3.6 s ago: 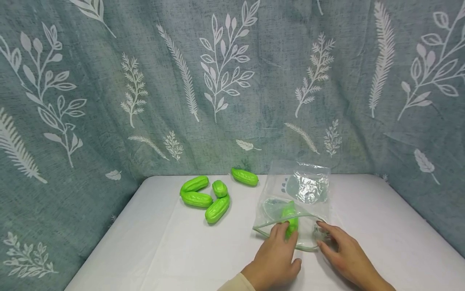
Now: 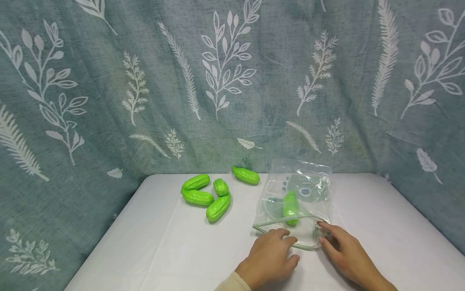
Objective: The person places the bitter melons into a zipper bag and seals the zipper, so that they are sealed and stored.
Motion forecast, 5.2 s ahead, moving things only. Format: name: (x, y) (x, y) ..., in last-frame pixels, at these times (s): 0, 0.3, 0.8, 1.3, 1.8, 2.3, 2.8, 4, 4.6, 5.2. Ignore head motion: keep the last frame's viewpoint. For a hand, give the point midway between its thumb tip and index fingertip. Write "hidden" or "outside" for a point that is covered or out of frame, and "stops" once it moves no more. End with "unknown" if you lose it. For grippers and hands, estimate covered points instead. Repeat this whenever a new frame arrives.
left hand: (299, 243) (285, 234) (256, 215) (229, 204) (216, 201) (216, 202) (218, 205) (218, 206) (221, 206) (223, 206)

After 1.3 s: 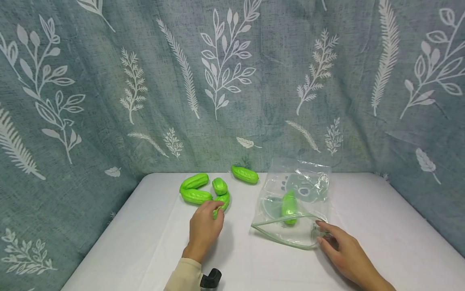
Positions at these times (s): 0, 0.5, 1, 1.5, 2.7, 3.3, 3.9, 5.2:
green bitter melon: (218, 206) (218, 206) (218, 206) (217, 207) (218, 210) (221, 212) (224, 210) (234, 214)
left hand: (228, 204) (215, 200) (215, 202) (217, 205) (217, 206) (220, 205) (222, 206) (233, 210)

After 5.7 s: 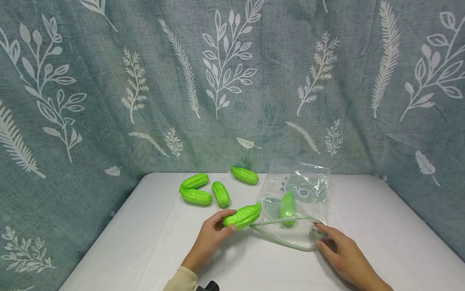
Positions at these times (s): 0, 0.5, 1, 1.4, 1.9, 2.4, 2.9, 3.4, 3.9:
green bitter melon: (243, 217) (248, 221) (253, 226) (255, 229) (261, 234) (265, 236) (267, 238) stops
left hand: (242, 216) (246, 219) (250, 223) (252, 226) (258, 230) (262, 234) (265, 236) stops

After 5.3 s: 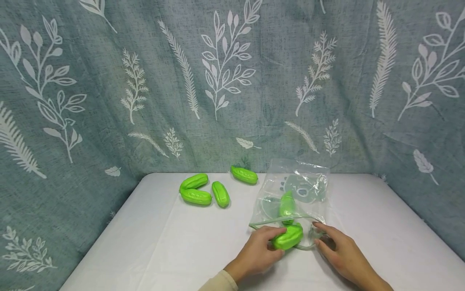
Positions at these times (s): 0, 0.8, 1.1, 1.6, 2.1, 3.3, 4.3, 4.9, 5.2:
green bitter melon: (288, 237) (291, 232) (292, 232) (294, 231) (292, 231) (293, 231) (295, 229) (300, 223) (301, 221)
left hand: (288, 236) (292, 233) (294, 232) (297, 232) (293, 231) (291, 236) (299, 241) (304, 239) (306, 240)

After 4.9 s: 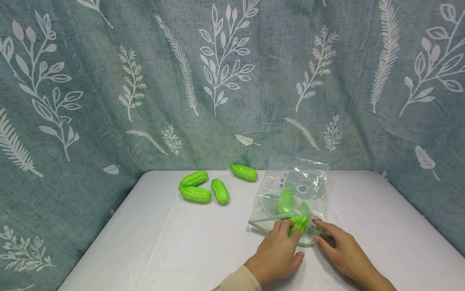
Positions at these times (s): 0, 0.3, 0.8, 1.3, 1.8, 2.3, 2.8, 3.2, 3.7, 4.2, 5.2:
green bitter melon: (299, 221) (301, 218) (302, 217) (301, 218) (301, 217) (302, 213) (302, 210) stops
left hand: (304, 237) (306, 238) (307, 240) (310, 249) (307, 247) (308, 245) (311, 243) (310, 237) (312, 240) (303, 243) (259, 212)

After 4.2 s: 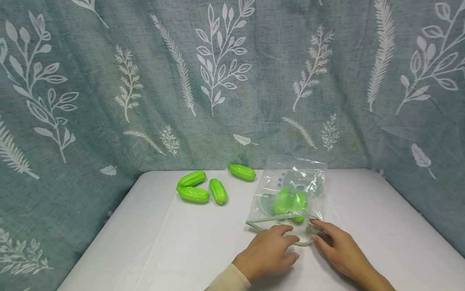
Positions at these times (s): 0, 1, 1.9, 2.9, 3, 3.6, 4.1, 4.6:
left hand: (301, 242) (257, 212) (224, 197) (208, 193) stops

